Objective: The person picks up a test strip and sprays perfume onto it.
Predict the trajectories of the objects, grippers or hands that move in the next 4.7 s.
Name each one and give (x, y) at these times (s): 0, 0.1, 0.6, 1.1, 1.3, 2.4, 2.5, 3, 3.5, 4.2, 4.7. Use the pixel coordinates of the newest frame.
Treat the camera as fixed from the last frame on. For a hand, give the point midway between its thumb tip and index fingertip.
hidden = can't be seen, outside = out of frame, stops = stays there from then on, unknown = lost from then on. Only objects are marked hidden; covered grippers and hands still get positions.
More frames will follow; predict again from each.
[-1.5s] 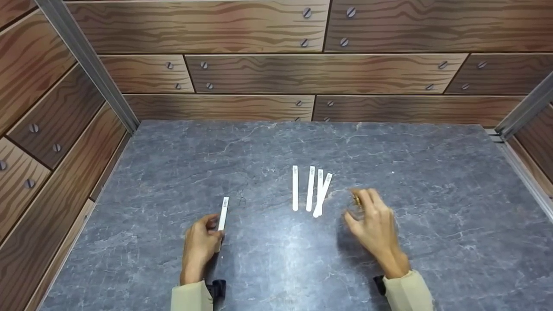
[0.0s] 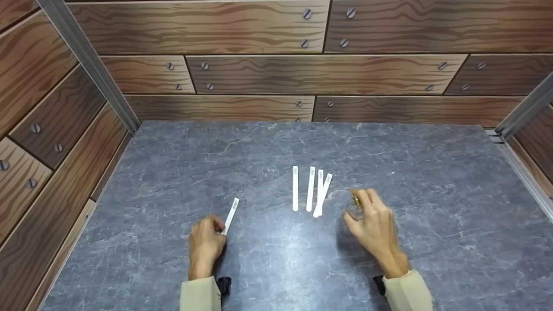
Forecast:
white paper test strip: (229, 220) (229, 220) (238, 216) (254, 217) (261, 217) (293, 218) (294, 218) (303, 218) (312, 221) (315, 223) (317, 223)
small glass perfume bottle with gold sprayer: (357, 205) (356, 205) (356, 203) (355, 204) (355, 204) (348, 205) stops
left hand: (231, 234) (233, 236) (244, 231) (262, 228) (269, 229) (299, 232) (301, 232) (308, 233) (317, 235) (320, 237) (322, 237)
right hand: (355, 204) (355, 205) (356, 203) (355, 205) (354, 204) (347, 206) stops

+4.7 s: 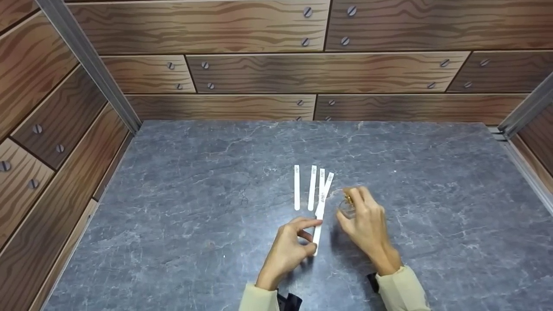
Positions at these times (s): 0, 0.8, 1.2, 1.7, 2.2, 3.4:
white paper test strip: (319, 222) (318, 223) (309, 214) (297, 204) (287, 195) (280, 188)
small glass perfume bottle with gold sprayer: (348, 204) (351, 205) (355, 204) (363, 205) (360, 206) (350, 205)
left hand: (324, 236) (324, 236) (319, 231) (308, 217) (298, 211) (287, 208)
right hand: (348, 204) (351, 205) (356, 203) (360, 205) (359, 206) (348, 205)

